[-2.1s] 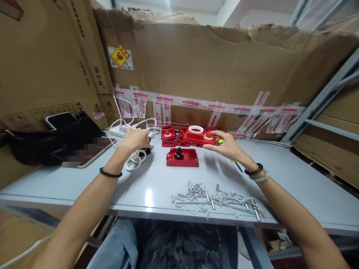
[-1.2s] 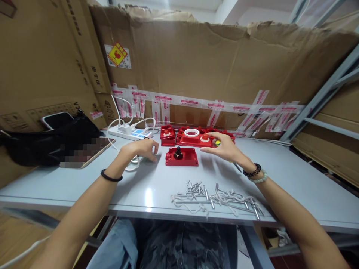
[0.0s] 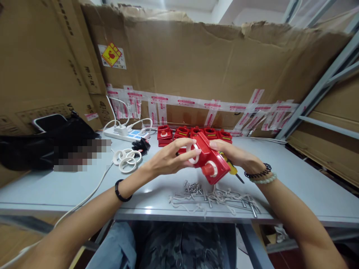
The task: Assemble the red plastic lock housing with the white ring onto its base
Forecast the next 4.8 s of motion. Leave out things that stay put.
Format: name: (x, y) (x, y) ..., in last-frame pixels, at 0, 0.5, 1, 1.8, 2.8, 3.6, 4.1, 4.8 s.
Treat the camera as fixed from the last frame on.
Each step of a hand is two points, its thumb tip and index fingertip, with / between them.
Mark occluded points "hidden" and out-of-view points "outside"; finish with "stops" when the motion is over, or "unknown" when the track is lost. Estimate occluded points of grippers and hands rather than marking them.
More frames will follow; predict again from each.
red plastic lock housing: (208, 158) (207, 154) (202, 151) (200, 143) (193, 145) (199, 144) (191, 147) (199, 146)
white plastic ring: (194, 154) (193, 150) (189, 146) (190, 144) (181, 147) (187, 144) (182, 143) (186, 144)
green and yellow screwdriver: (232, 167) (226, 164) (221, 160) (218, 150) (218, 151) (217, 149) stops
left hand: (193, 164)/(201, 155) (191, 158)/(200, 148) (191, 159)/(196, 142) (189, 154)/(191, 135) (188, 138)/(191, 145) (188, 153)/(191, 131) (185, 138)/(188, 145) (187, 155)/(192, 133)

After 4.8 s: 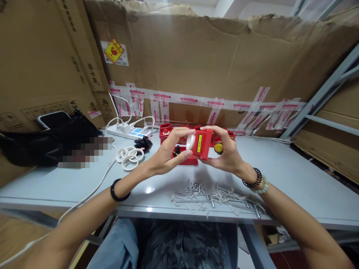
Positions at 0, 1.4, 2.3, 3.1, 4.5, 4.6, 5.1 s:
red plastic lock housing: (203, 144) (207, 137) (188, 146) (185, 141) (210, 138) stops
white plastic ring: (190, 143) (151, 151) (149, 163) stops
green and yellow screwdriver: (219, 149) (222, 143) (217, 152) (209, 163) (224, 170) stops
left hand: (190, 154)/(196, 132) (159, 155)/(155, 150) (185, 161)/(191, 135) (185, 155)/(184, 131) (184, 159)/(178, 153) (179, 161)/(177, 158) (176, 162)/(178, 164)
right hand: (201, 156)/(206, 128) (206, 148)/(211, 120) (198, 161)/(201, 141) (203, 166)/(205, 166) (212, 132)/(214, 126) (212, 132)/(214, 126) (216, 130)/(216, 128)

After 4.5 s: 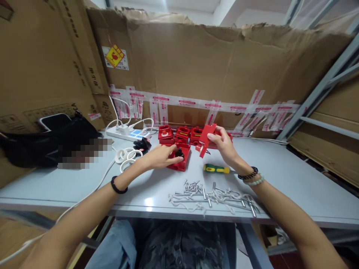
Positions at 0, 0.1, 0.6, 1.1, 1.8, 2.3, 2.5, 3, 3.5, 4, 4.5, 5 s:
red plastic lock housing: (207, 139) (207, 139) (209, 138) (208, 139) (206, 141) (205, 144) (203, 144) (202, 146) (203, 147) (204, 148) (204, 150) (204, 151)
white plastic ring: (148, 163) (148, 163) (148, 163) (148, 163) (152, 158) (195, 133) (191, 136) (192, 141) (192, 142) (192, 143) stops
red base plate with black knob: (179, 158) (181, 159) (183, 159) (188, 165) (183, 166) stops
left hand: (182, 159)/(176, 154) (177, 161)/(176, 158) (175, 163)/(176, 164) (191, 170)/(193, 171) (151, 167)/(157, 155) (195, 139)/(199, 125) (194, 142)/(197, 126) (193, 148)/(197, 130) (194, 149)/(198, 131) (196, 154)/(200, 132) (195, 160)/(202, 137) (192, 152)/(194, 134)
right hand: (208, 134)/(211, 128) (208, 134)/(211, 128) (212, 131)/(212, 129) (211, 132)/(212, 129) (209, 134)/(209, 130) (208, 147)/(207, 127) (206, 149)/(208, 126) (203, 157)/(205, 128) (202, 161)/(206, 127) (203, 161)/(206, 127) (204, 161)/(205, 129) (204, 160)/(203, 131)

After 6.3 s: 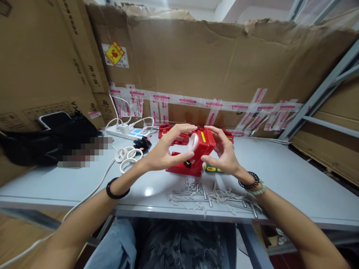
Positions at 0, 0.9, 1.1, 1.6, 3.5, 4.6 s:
red plastic lock housing: (204, 147) (203, 147) (203, 146) (203, 148) (210, 153) (216, 133)
white plastic ring: (194, 142) (193, 143) (194, 143) (194, 143) (198, 143) (212, 126)
left hand: (193, 153)/(198, 132) (193, 153)/(198, 136) (193, 154)/(199, 133) (193, 153)/(198, 135) (193, 156)/(201, 135) (164, 148)/(164, 142)
right hand: (201, 162)/(206, 129) (201, 161)/(205, 129) (201, 160)/(206, 128) (201, 162)/(206, 129) (212, 135)/(196, 142) (215, 136)/(225, 123)

